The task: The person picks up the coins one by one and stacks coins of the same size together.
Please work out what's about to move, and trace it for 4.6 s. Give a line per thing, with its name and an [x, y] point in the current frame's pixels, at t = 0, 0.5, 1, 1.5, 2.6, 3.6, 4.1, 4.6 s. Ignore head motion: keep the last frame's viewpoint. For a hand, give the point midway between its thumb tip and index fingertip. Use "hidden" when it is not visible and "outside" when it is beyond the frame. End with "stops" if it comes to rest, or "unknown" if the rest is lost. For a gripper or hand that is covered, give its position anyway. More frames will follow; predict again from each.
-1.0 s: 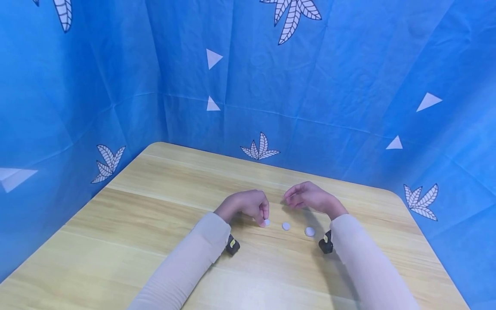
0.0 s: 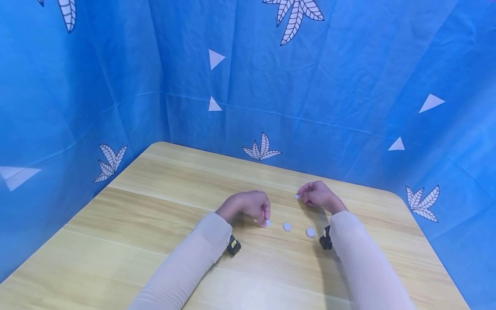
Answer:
small silver coin: [298, 197] [298, 197] [298, 195] [296, 194] [281, 215] [268, 221] stops
right hand: [298, 197] [295, 198] [296, 197] [295, 195] [278, 215] [268, 220] stops

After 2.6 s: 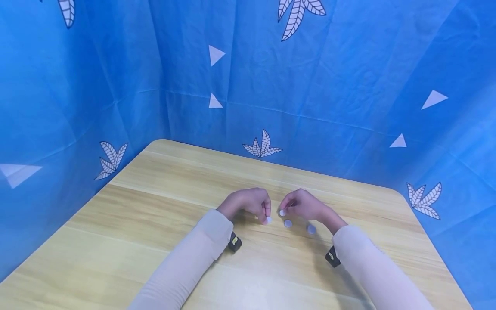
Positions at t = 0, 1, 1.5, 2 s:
small silver coin: [281, 213] [269, 218] stops
right hand: [279, 212] [269, 218] stops

